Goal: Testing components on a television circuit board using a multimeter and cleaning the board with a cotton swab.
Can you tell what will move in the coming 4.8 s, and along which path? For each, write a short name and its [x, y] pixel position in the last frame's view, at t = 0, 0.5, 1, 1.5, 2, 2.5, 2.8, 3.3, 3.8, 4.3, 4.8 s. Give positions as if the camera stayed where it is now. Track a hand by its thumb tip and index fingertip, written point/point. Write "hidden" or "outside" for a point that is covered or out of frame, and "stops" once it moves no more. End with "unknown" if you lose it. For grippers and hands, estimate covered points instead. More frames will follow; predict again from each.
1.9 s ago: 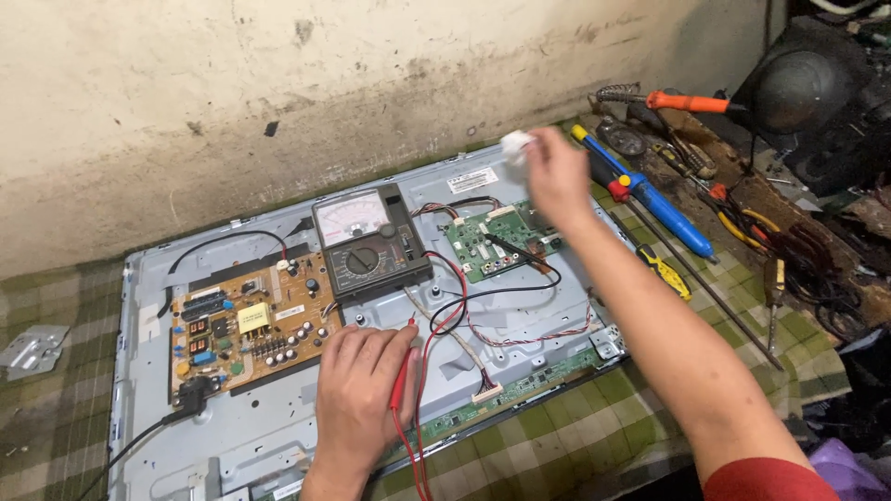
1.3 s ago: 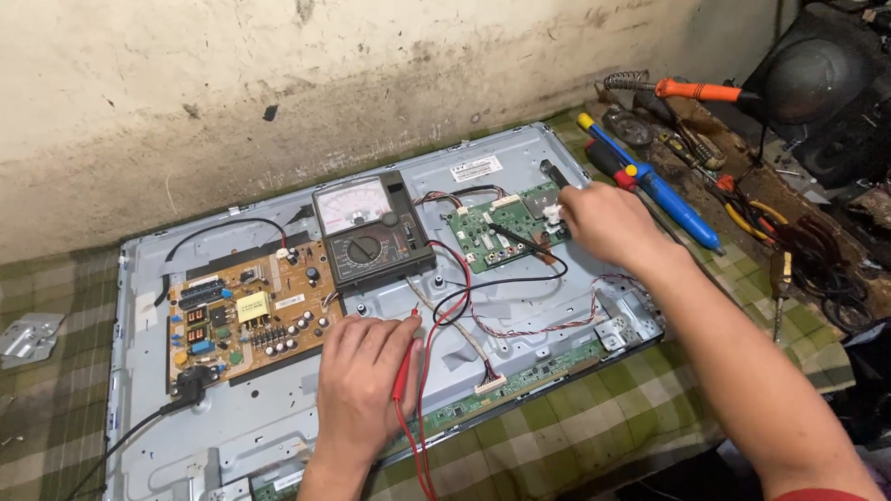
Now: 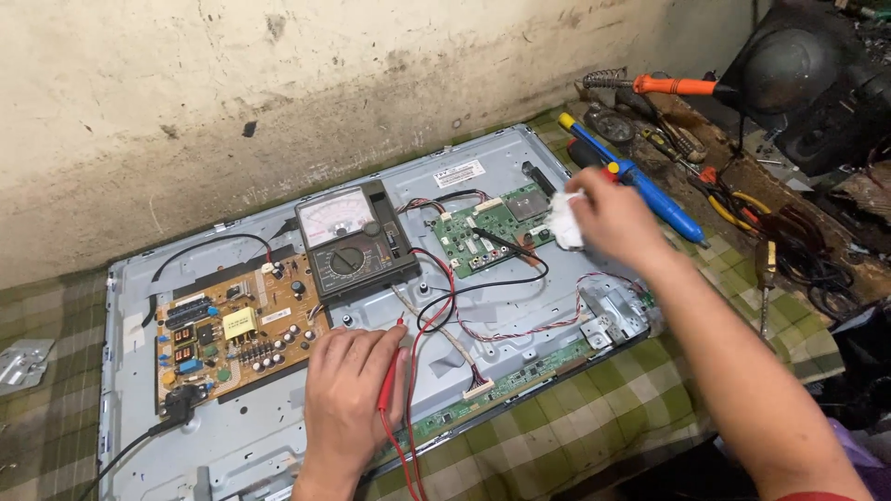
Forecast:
white cotton wad: [565, 220] [559, 210] [565, 243] [551, 221] [539, 198] [521, 207] [529, 219] [520, 219] [528, 213] [537, 273] [508, 224]
black multimeter probe: [500, 241] [500, 241] [500, 241] [500, 241] [500, 241] [500, 241] [500, 241] [500, 241] [500, 241] [508, 259] [473, 320]
right hand: [574, 206]/[567, 196] [573, 212]/[561, 201] [560, 231]/[557, 232] [559, 217]/[549, 222] [546, 197]/[537, 193] [526, 206]/[513, 201] [531, 213]/[517, 208] [518, 221]/[508, 208] [530, 203]/[520, 206] [522, 255]/[501, 258] [505, 241]/[486, 214]

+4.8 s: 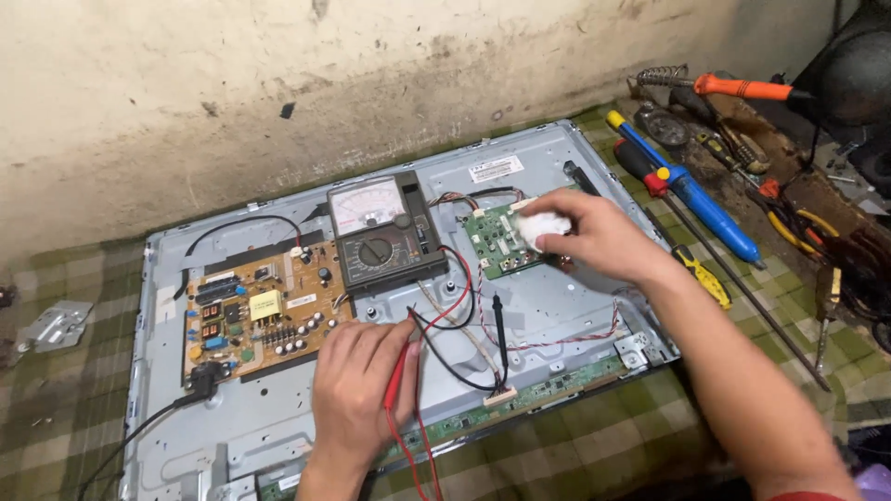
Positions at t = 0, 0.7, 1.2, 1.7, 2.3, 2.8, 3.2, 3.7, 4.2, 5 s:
white cotton wad: [543, 227] [509, 241] [489, 247] [514, 231] [544, 195] [521, 220] [559, 192] [547, 192] [552, 171] [539, 198]
right hand: [538, 245]/[520, 214] [507, 247]/[505, 235] [485, 255]/[479, 243] [515, 235]/[508, 228] [541, 184]/[550, 172] [538, 229]/[528, 221] [555, 190]/[560, 174] [543, 196]/[543, 185] [550, 168]/[552, 148] [547, 198]/[536, 189]

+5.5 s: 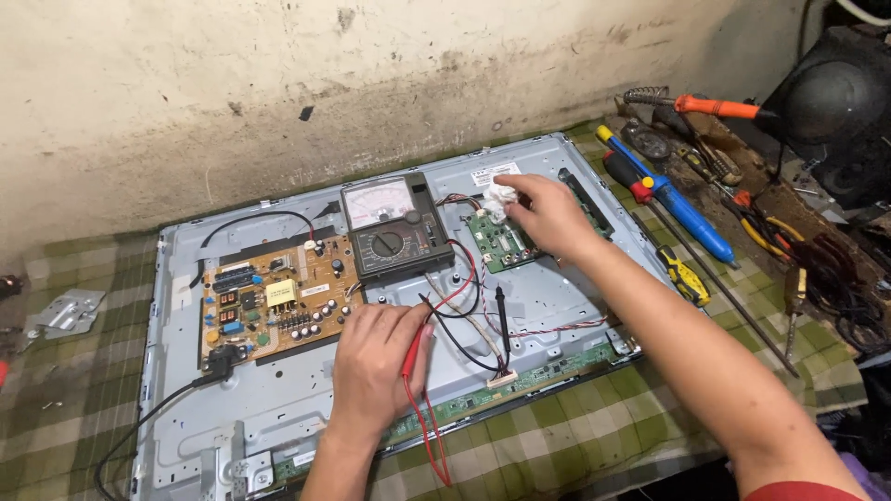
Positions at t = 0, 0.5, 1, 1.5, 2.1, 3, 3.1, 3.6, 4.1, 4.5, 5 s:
white cotton wad: [498, 199] [488, 218] [489, 218] [496, 209] [502, 184] [498, 210] [500, 215] [518, 191] [487, 223] [485, 221] [489, 200]
right hand: [509, 207]/[496, 179] [492, 221]/[488, 206] [498, 216]/[487, 208] [509, 204]/[490, 198] [514, 181]/[505, 166] [504, 209]/[505, 199] [512, 214]/[521, 220] [532, 183]/[534, 194] [491, 220]/[485, 213] [492, 218]/[487, 206] [492, 195]/[491, 182]

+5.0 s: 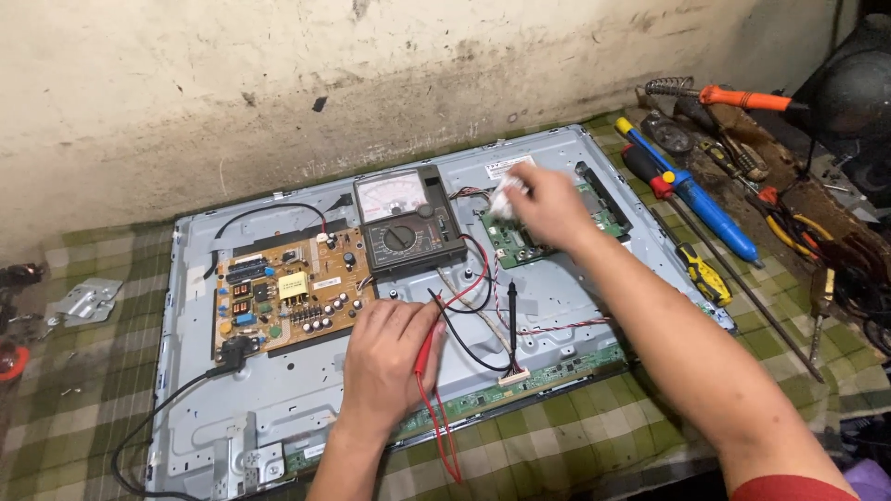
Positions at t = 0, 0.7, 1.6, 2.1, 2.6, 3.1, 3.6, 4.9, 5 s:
white cotton wad: [504, 195] [684, 204] stops
black multimeter probe: [512, 308] [512, 308] [579, 187] [586, 189] [583, 192] [586, 194] stops
red multimeter probe: [425, 347] [426, 344] [435, 354] [442, 352] stops
left hand: [443, 324]/[436, 308] [446, 325]/[441, 307] [453, 327]/[454, 310] [458, 328]/[459, 312] stops
right hand: [507, 190]/[506, 175] [605, 263]/[594, 250] [563, 199]/[589, 212] [568, 191]/[566, 190] [567, 197]/[561, 195] [568, 200]/[564, 195] [566, 201]/[561, 195] stops

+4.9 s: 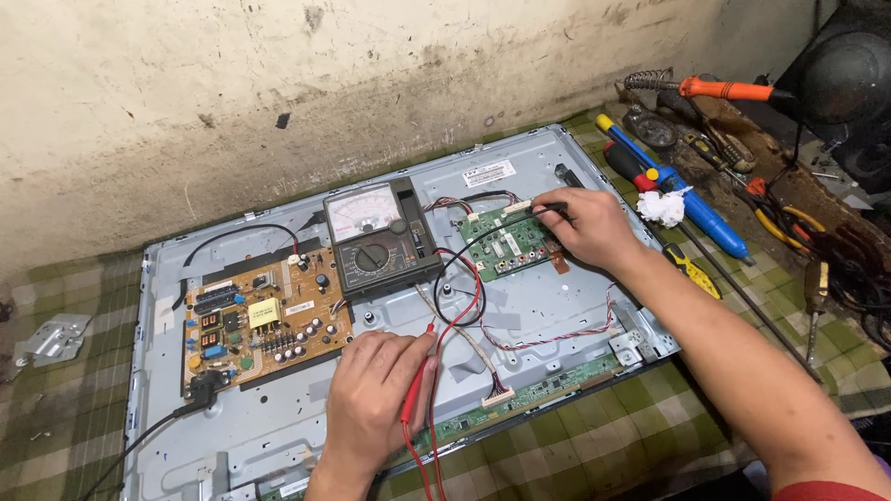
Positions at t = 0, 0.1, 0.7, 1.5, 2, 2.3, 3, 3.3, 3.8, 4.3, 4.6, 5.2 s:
white cotton wad: [661, 207] [661, 207] [661, 207] [661, 207] [661, 207] [661, 207] [652, 202] [602, 190] [592, 168] [616, 212] [554, 172] [518, 183]
black multimeter probe: [555, 207] [555, 207] [567, 200] [652, 143] [618, 179] [612, 180] [543, 339] stops
right hand: [543, 211]/[536, 204] [542, 213]/[536, 205] [553, 202]/[552, 201] [625, 137]/[612, 159] [601, 192]/[592, 196] [589, 193]/[591, 198] [662, 210]/[665, 208] [602, 197]/[607, 183] [586, 172]/[599, 156] [605, 216]/[612, 201] [559, 180]/[563, 177] [530, 188]/[516, 183]

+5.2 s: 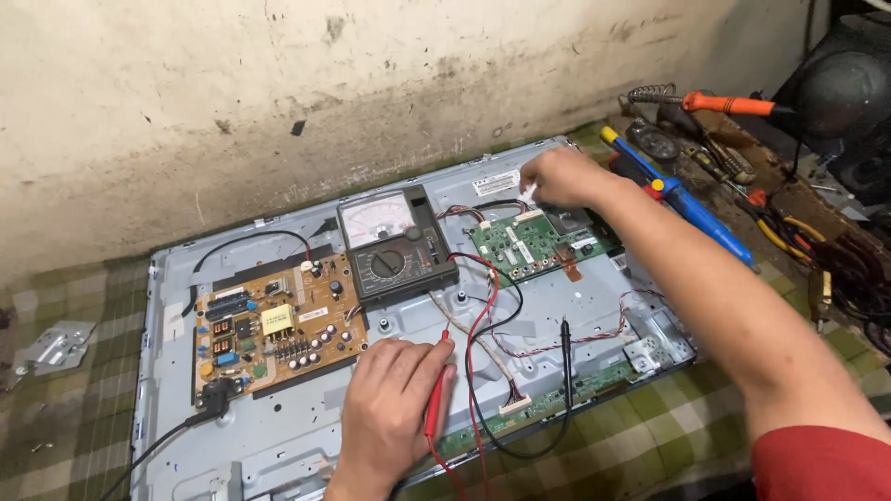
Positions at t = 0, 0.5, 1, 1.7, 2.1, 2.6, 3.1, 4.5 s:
white cotton wad: [528, 192] [514, 163] [517, 179] [593, 183] [645, 272] [620, 260] [636, 234] [594, 222]
left hand: [452, 366]/[449, 345] [451, 365]/[447, 343] [449, 364]/[449, 345] [447, 364]/[447, 344] [466, 374]/[464, 351] stops
right hand: [539, 197]/[526, 193] [529, 172]/[511, 166] [532, 184]/[524, 192] [603, 185]/[592, 186] [658, 271]/[641, 267] [626, 263]/[614, 261] [641, 224]/[632, 224] [598, 221]/[594, 216]

